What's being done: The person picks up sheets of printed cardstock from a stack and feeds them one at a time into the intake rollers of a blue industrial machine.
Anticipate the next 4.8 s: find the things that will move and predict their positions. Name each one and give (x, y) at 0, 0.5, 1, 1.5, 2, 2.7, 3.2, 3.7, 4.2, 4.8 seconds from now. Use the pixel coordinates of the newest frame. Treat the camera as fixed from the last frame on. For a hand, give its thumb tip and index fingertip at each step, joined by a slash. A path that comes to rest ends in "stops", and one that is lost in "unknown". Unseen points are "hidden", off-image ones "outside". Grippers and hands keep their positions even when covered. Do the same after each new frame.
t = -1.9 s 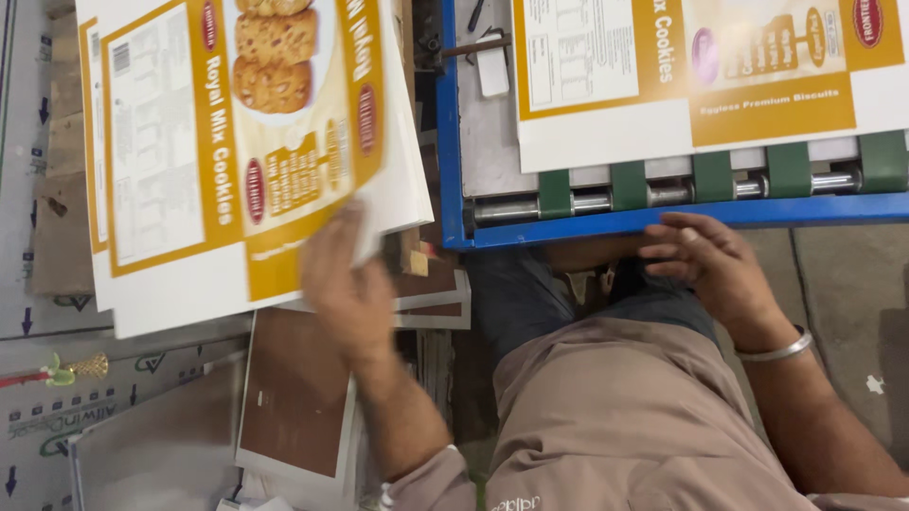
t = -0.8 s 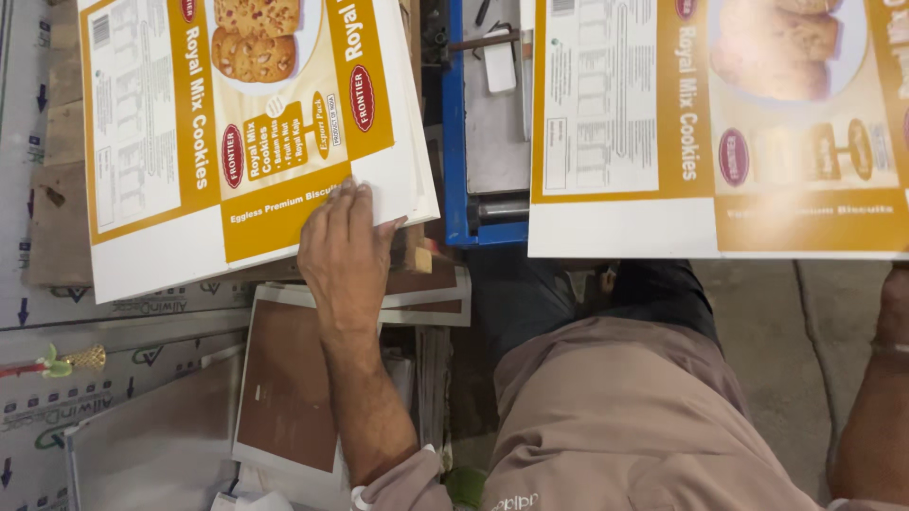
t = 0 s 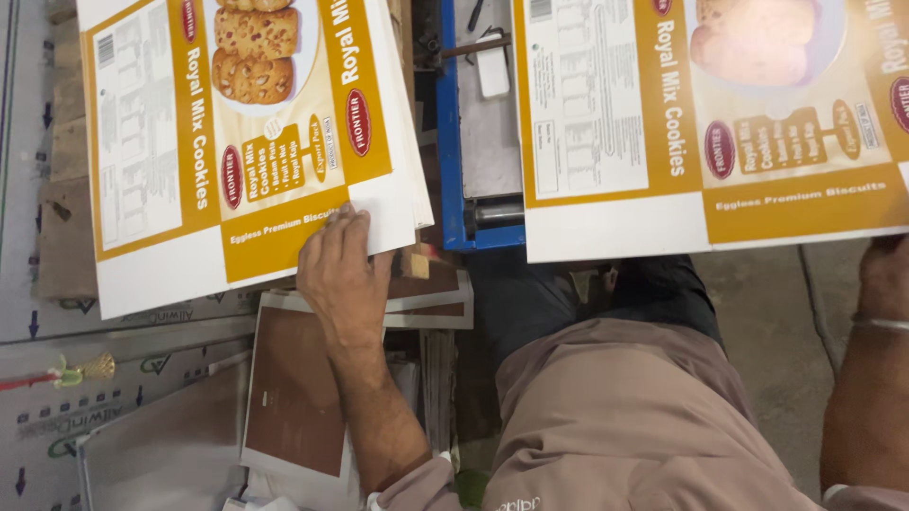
printed cookie box sheet: (717, 106) (757, 90) (757, 90) (757, 90) (757, 90) (757, 90) (757, 90) (757, 90) hidden hidden
printed cookie box sheet: (244, 135) (220, 136) (456, 132) (693, 99) (722, 132) (720, 85) (705, 36) (705, 36) (705, 36) hidden
printed cookie box sheet: hidden (241, 131) (241, 131) (241, 131) (241, 131) (241, 131) (223, 97) (512, 136) (760, 104) (736, 151)
left hand: (388, 239)/(363, 216) (293, 239)/(288, 199) (615, 300)/(593, 235) (396, 240)/(356, 193) (378, 230)/(361, 198) (375, 238)/(353, 204) (247, 211)/(251, 203) (636, 306)/(628, 242) (360, 226)/(346, 205) (381, 213)/(356, 186)
right hand: (898, 192)/(888, 181) (726, 226)/(703, 218) (643, 223)/(630, 186) (893, 178)/(881, 150) (908, 276)/(892, 256) (883, 158)/(867, 143) (772, 245)/(746, 231) (676, 218)/(665, 184) (904, 197)/outside outside

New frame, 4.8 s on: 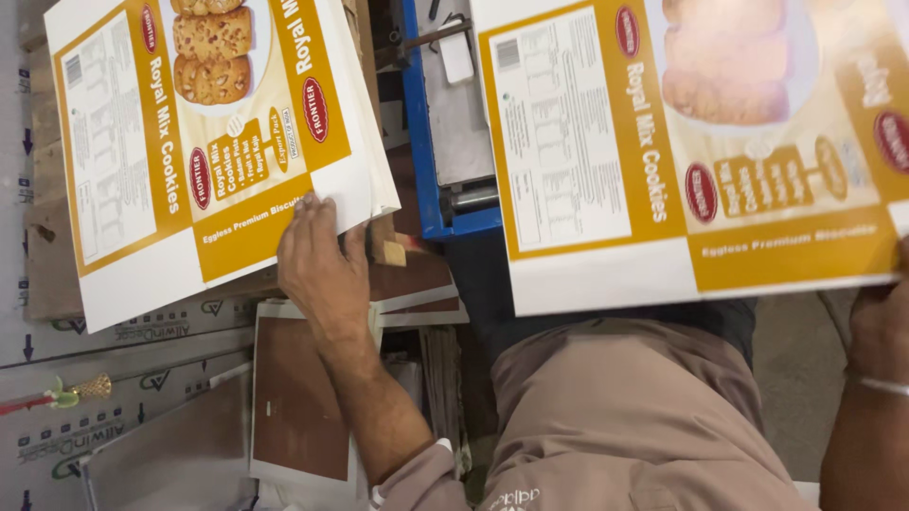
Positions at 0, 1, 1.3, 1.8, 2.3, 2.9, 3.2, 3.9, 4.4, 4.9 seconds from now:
printed cookie box sheet: (696, 135) (676, 56) (676, 56) hidden hidden hidden hidden hidden hidden hidden
printed cookie box sheet: (213, 142) (177, 164) (331, 180) (539, 152) (649, 138) (662, 110) (682, 81) (682, 81) hidden hidden
printed cookie box sheet: hidden (202, 174) (202, 174) (202, 174) (202, 174) (202, 174) (202, 174) (412, 145) (648, 96) (675, 140)
left hand: (356, 224)/(328, 201) (256, 242)/(241, 209) (485, 240)/(467, 198) (420, 254)/(365, 210) (344, 252)/(329, 224) (344, 253)/(332, 229) (351, 261)/(334, 231) (571, 275)/(549, 220) (373, 238)/(329, 207) (355, 231)/(330, 217)
right hand: (903, 247)/(886, 228) (731, 198)/(711, 190) (642, 230)/(612, 205) unknown

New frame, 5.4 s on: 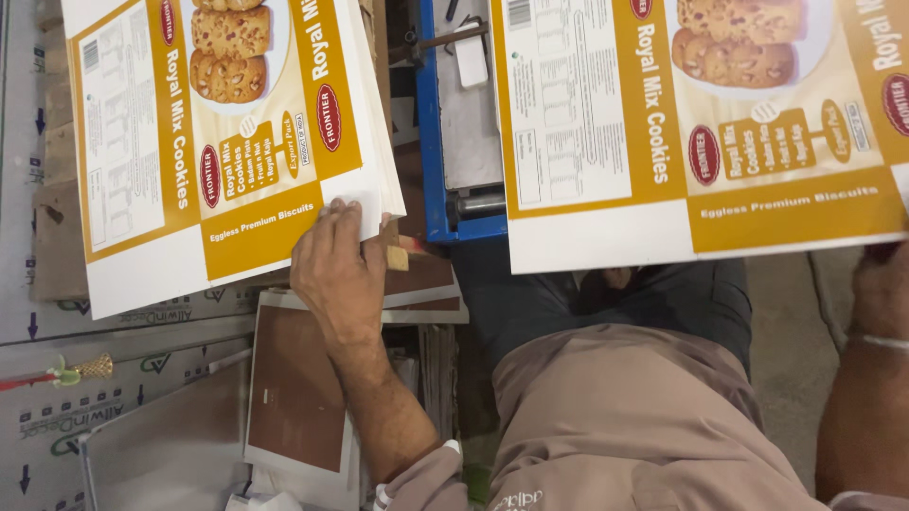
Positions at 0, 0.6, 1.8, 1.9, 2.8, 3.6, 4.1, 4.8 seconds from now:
printed cookie box sheet: (710, 114) (497, 23) (497, 23) (497, 23) hidden hidden hidden hidden
printed cookie box sheet: (224, 135) (219, 142) (707, 88) (711, 101) (691, 99) (709, 59) hidden hidden
printed cookie box sheet: hidden hidden (223, 137) (223, 137) (223, 137) (335, 141) (582, 128) (706, 151)
left hand: (378, 221)/(354, 207) (315, 235)/(304, 201) (350, 216)/(338, 195) (352, 218)/(341, 200) (359, 234)/(345, 205) (464, 239)/(452, 194) (454, 259)/(409, 208) (358, 220)/(328, 188)
right hand: (888, 202)/(877, 179) (737, 230)/(715, 222) (881, 163)/(886, 131) (880, 199)/(885, 171) (844, 172)/(822, 157) (631, 246)/(604, 220) (800, 166)/(816, 127) (906, 277)/(884, 255)

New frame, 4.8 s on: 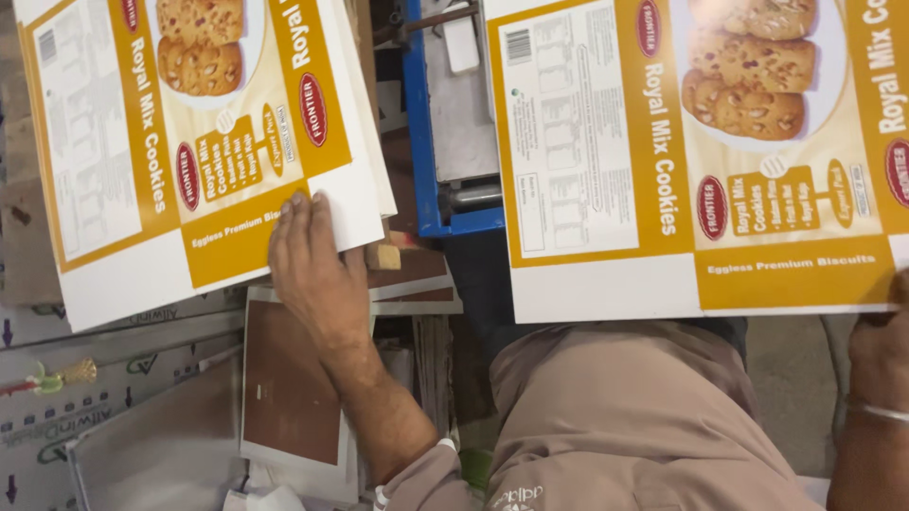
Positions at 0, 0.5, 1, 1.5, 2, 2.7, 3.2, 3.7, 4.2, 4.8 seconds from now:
printed cookie box sheet: (710, 149) (719, 95) outside outside outside hidden hidden hidden hidden hidden
printed cookie box sheet: (199, 142) (199, 142) (251, 66) outside (457, 112) (701, 153) (704, 76) (692, 59) outside outside
printed cookie box sheet: hidden hidden hidden hidden (186, 119) (186, 119) (186, 119) (171, 143) (175, 133) (245, 121)
right hand: (908, 271)/(885, 248) (907, 168)/(884, 145) (760, 222)/(737, 212) (614, 236)/(586, 223) (728, 171)/(728, 151) (897, 237)/(907, 205) (893, 141)/(869, 116) (753, 210)/(736, 198) (691, 62)/(732, 10) (593, 194)/(568, 158)

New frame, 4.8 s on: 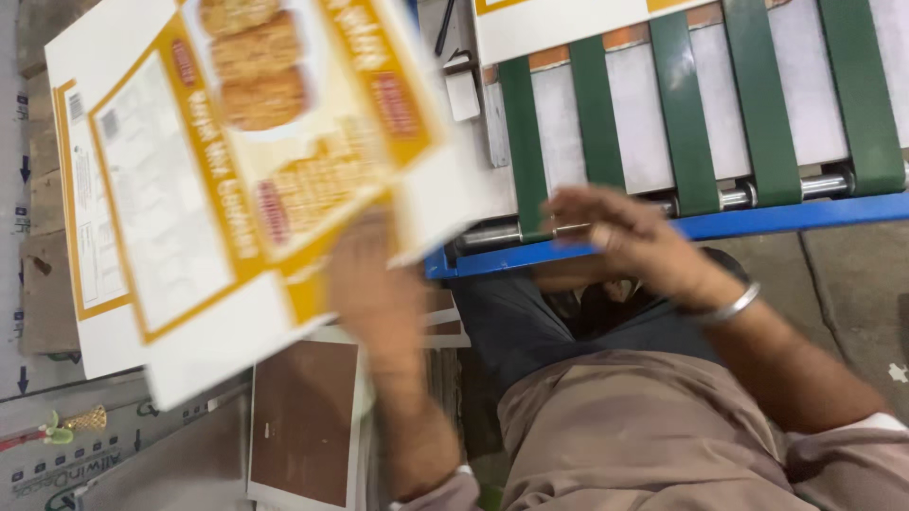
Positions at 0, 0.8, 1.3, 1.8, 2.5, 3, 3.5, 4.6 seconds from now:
printed cookie box sheet: (277, 170) (706, 121) (693, 78) (691, 70) hidden hidden hidden hidden
printed cookie box sheet: (88, 227) (88, 227) (88, 227) (217, 192) (649, 104) (702, 145) (691, 100) (763, 40)
printed cookie box sheet: hidden hidden hidden (226, 171) (226, 171) (226, 171) (226, 171) (453, 164)
left hand: (404, 258)/(388, 216) (346, 276)/(344, 247) (362, 283)/(349, 251) (317, 300)/(311, 261) (396, 262)/(354, 226) (367, 254)/(348, 233) (364, 260)/(351, 241) (542, 304)/(516, 253)
right hand: (597, 223)/(572, 189) (908, 191)/(883, 164) (863, 102)/(858, 74) (720, 197)/(695, 184) (848, 123)/(857, 78) (888, 236)/(873, 211) (878, 157)/(859, 134) (661, 202)/(655, 169)

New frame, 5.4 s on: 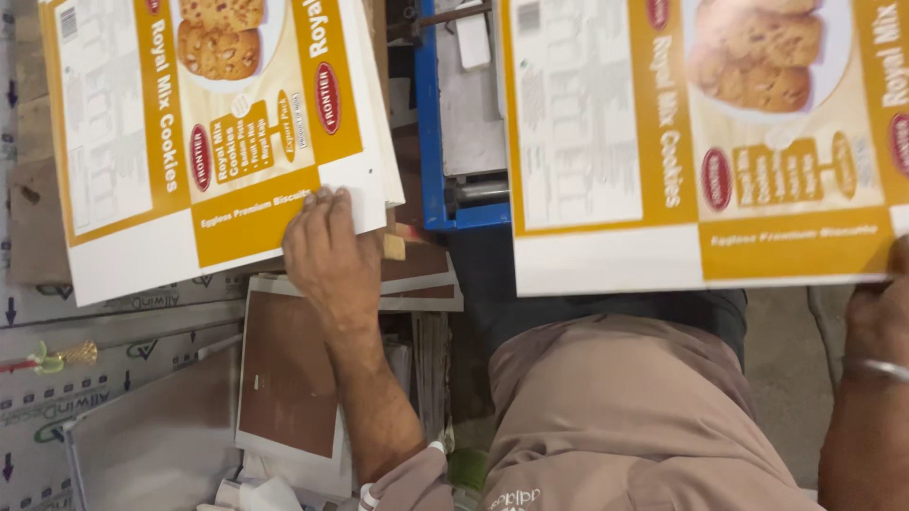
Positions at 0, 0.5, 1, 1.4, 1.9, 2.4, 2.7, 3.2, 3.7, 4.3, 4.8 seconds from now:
printed cookie box sheet: (717, 128) (718, 110) (723, 76) (723, 76) hidden hidden hidden hidden hidden hidden hidden
printed cookie box sheet: (213, 121) (213, 121) (227, 124) (327, 134) (617, 108) (727, 117) (715, 148) (705, 105) (718, 69) stops
printed cookie box sheet: hidden hidden hidden (217, 115) (217, 115) (217, 115) (217, 115) (217, 115) (202, 121) (456, 119) (727, 78)
left hand: (353, 217)/(340, 191) (357, 222)/(347, 197) (355, 234)/(341, 201) (461, 224)/(452, 186) (433, 238)/(369, 179) (357, 206)/(342, 189) (353, 213)/(341, 193) (363, 220)/(346, 197) (282, 222)/(271, 188) (538, 283)/(511, 219) (372, 213)/(350, 179)
right hand: (907, 241)/(890, 220) (908, 188)/(889, 165) (823, 192)/(803, 183) (678, 230)/(648, 198) (839, 144)/(861, 96) (894, 220)/(903, 191) (894, 276)/(893, 254) (887, 174)/(868, 156) (776, 210)/(752, 199) (681, 195)/(672, 167) outside

